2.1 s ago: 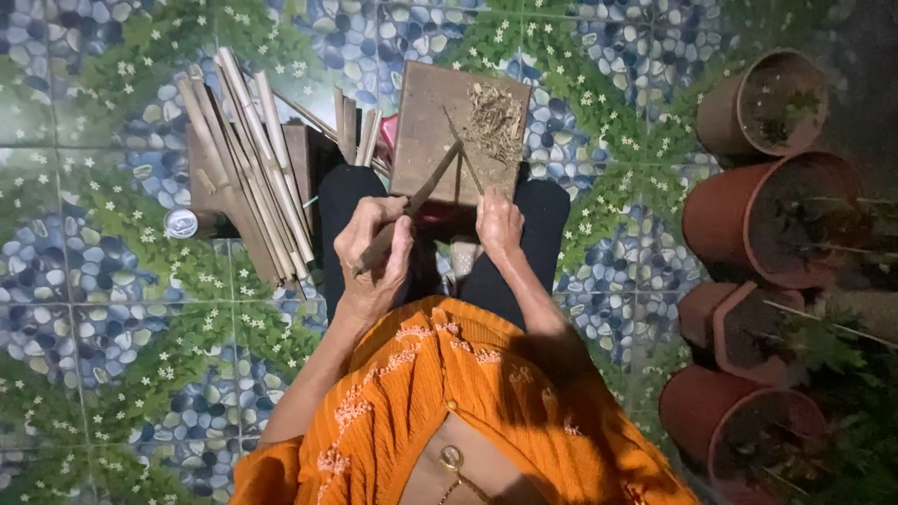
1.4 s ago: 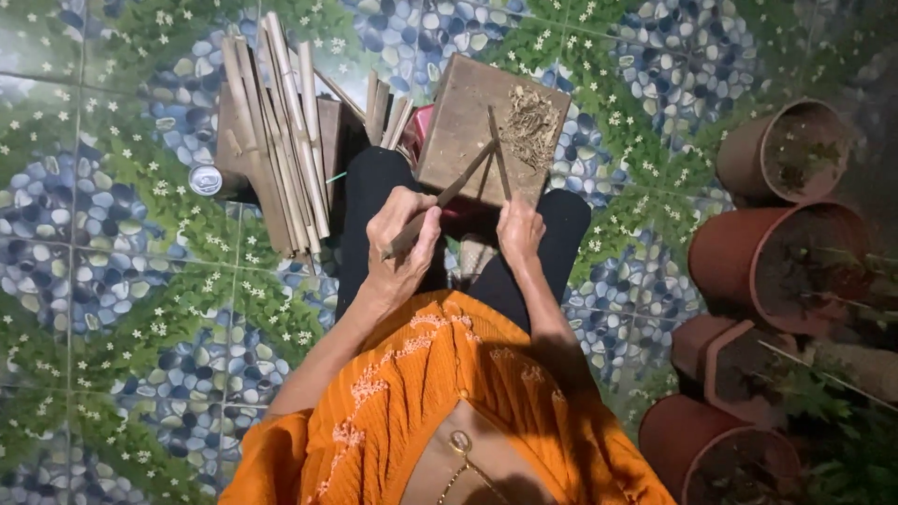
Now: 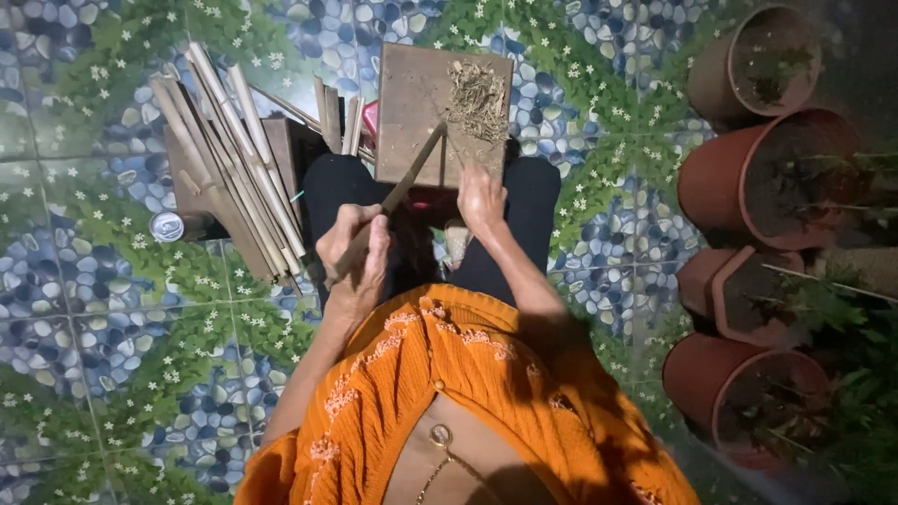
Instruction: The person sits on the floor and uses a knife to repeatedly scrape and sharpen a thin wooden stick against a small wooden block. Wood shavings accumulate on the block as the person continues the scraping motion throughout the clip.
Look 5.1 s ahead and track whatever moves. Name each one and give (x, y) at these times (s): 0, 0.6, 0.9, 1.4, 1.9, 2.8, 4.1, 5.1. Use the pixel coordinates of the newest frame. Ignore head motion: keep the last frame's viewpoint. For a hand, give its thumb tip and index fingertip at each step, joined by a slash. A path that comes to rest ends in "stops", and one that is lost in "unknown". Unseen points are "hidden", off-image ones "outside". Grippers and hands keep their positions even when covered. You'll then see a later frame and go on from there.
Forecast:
thin flat wooden stick: (393, 198) (410, 196) (412, 203) (410, 195) (407, 204) (407, 212) (414, 224) (375, 199)
broad dark-bladed knife: (456, 151) (410, 176) (457, 140) (408, 182) (438, 142) (442, 151) (451, 132) (452, 143)
left hand: (382, 217)/(383, 209) (407, 217)/(406, 214) (411, 226)/(410, 220) (405, 215)/(405, 209) (401, 223)/(400, 217) (401, 234)/(403, 228) (412, 254)/(410, 261) (353, 213)/(361, 211)
right hand: (459, 173)/(463, 171) (439, 219)/(442, 217) (465, 183)/(473, 176) (435, 225)/(438, 222) (453, 185)/(459, 186) (450, 188)/(455, 181) (479, 162)/(482, 163) (466, 178)/(467, 169)

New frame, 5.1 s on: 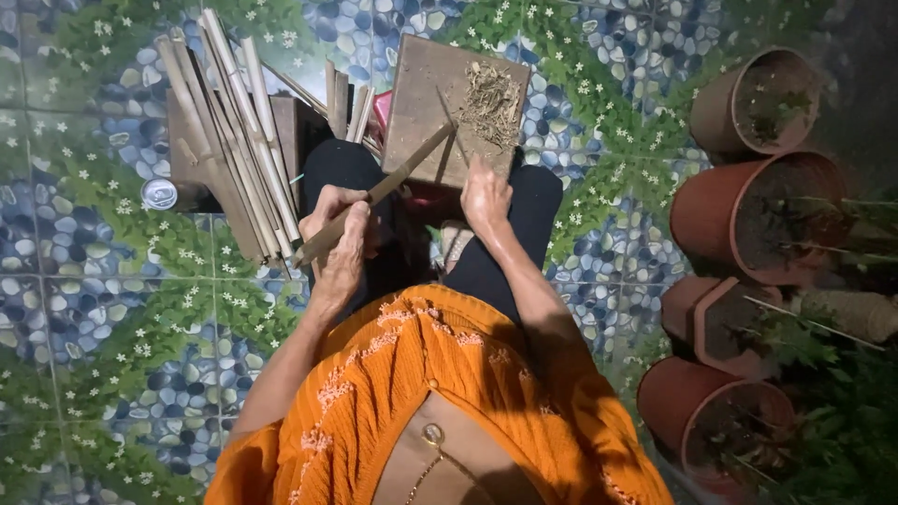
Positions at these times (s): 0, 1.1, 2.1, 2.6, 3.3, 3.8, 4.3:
thin flat wooden stick: (382, 189) (395, 187) (383, 171) (373, 160) (371, 161) (380, 174) (383, 167)
broad dark-bladed knife: (459, 143) (422, 140) (435, 148) (404, 187) (446, 159) (447, 159) (399, 179)
left hand: (359, 201)/(367, 200) (396, 191)/(395, 180) (271, 198)/(333, 226) (258, 185)/(324, 203) (268, 186)/(327, 183) (300, 205)/(339, 201) (292, 195)/(324, 204)
right hand: (470, 180)/(471, 171) (430, 186)/(437, 183) (443, 189)/(447, 182) (417, 213)/(416, 205) (450, 211)/(457, 187) (449, 208)/(453, 198) (415, 216)/(421, 198)

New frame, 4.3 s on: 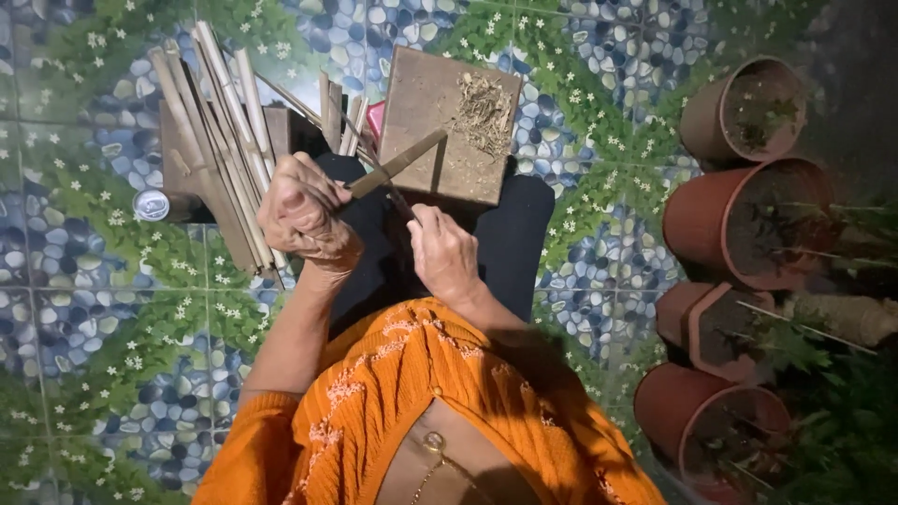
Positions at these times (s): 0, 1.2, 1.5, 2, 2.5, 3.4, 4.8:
broad dark-bladed knife: (393, 189) (394, 190) (448, 161) (448, 156) (426, 161) (424, 165) (441, 143)
left hand: (285, 206)/(317, 214) (313, 188)/(345, 203) (298, 177)/(330, 210) (319, 216)/(347, 220) (293, 192)/(348, 223) (296, 209)/(347, 232) (272, 208)/(324, 225)
right hand: (408, 226)/(414, 208) (407, 221)/(411, 203) (448, 210)/(456, 197) (447, 205)/(458, 187) (428, 204)/(433, 189) (425, 209)/(432, 195) (439, 197)/(448, 185)

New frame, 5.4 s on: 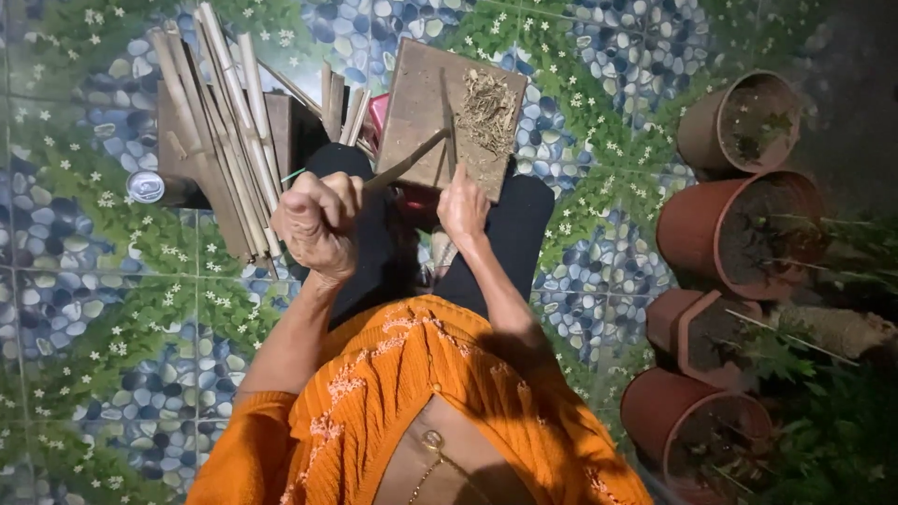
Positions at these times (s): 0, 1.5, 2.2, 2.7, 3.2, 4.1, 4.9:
thin flat wooden stick: (382, 178) (365, 181) (362, 180) (341, 171) (317, 159) (387, 165) (432, 189)
broad dark-bladed knife: (450, 137) (448, 131) (444, 151) (451, 151) (411, 158) (454, 150) (450, 126)
left hand: (287, 196)/(333, 229) (250, 196)/(297, 224) (239, 199)/(294, 214) (200, 184)/(254, 201) (160, 167)/(208, 183) (285, 173)/(335, 202) (454, 259)/(437, 269)
right hand: (450, 187)/(458, 169) (451, 182)/(457, 158) (444, 195)/(454, 172) (450, 202)/(458, 183) (422, 213)/(427, 184) (450, 200)/(461, 186) (429, 188)/(437, 198)

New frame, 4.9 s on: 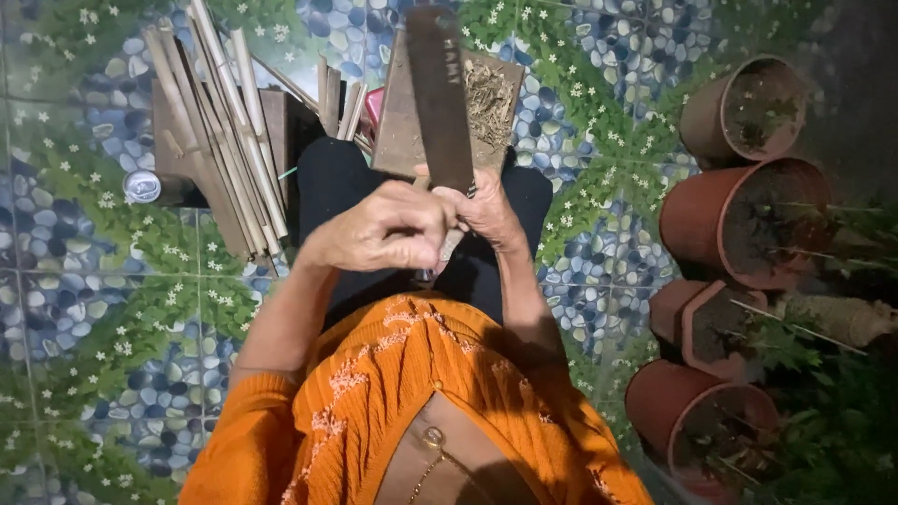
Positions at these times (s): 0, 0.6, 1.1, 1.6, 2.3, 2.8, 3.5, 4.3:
thin flat wooden stick: (422, 182) (391, 174) (381, 170) (381, 175) (376, 181) (367, 183) (360, 173) (374, 178)
broad dark-bladed knife: (443, 119) (395, 188) (428, 152) (458, 151) (451, 152) (435, 161) (438, 141) (442, 142)
left hand: (445, 254)/(430, 264) (313, 197)/(344, 218) (276, 197)/(329, 226) (293, 209)/(343, 235) (290, 239)/(345, 246) (273, 227)/(335, 250) (264, 210)/(318, 244) (332, 223)/(343, 260)
right hand: (425, 182)/(433, 192) (422, 229)/(414, 209) (439, 212)/(444, 178) (465, 209)/(468, 171) (462, 200)/(464, 186) (435, 206)/(433, 202) (444, 196)/(448, 179) (443, 186)/(454, 172)

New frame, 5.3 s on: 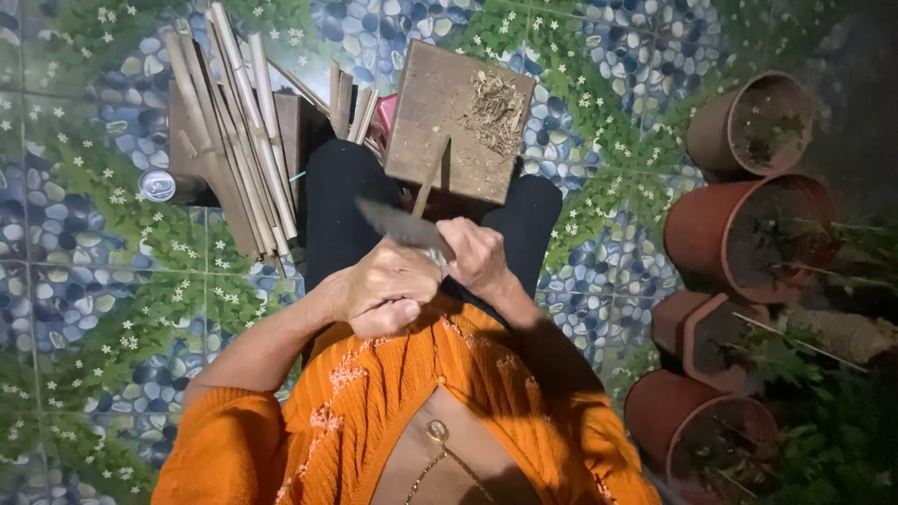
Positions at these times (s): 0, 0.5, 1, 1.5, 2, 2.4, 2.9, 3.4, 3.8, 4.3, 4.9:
thin flat wooden stick: (420, 205) (409, 223) (416, 217) (391, 196) (406, 209) (404, 211) (410, 207) (401, 211) stops
broad dark-bladed knife: (411, 231) (453, 146) (467, 143) (416, 173) (448, 146) (447, 154) (411, 200) (448, 143) (422, 191) (437, 160) (458, 153)
left hand: (420, 303)/(396, 314) (412, 304)/(390, 313) (426, 294)/(411, 302) (358, 249)/(365, 267) (390, 288)/(384, 286) (384, 283)/(379, 286) (391, 288)/(390, 289) (374, 286)/(382, 284) (329, 298)/(380, 281) (335, 264)/(369, 276) (346, 262)/(373, 280)
right hand: (447, 236)/(435, 226) (452, 189)/(452, 183) (426, 201)/(422, 185) (427, 226)/(436, 207) (456, 191)/(464, 176) (452, 199)/(459, 186) (436, 236)/(431, 221) (454, 186)/(462, 171) (435, 220)/(437, 206) (433, 214)/(447, 199) (458, 197)/(467, 185)

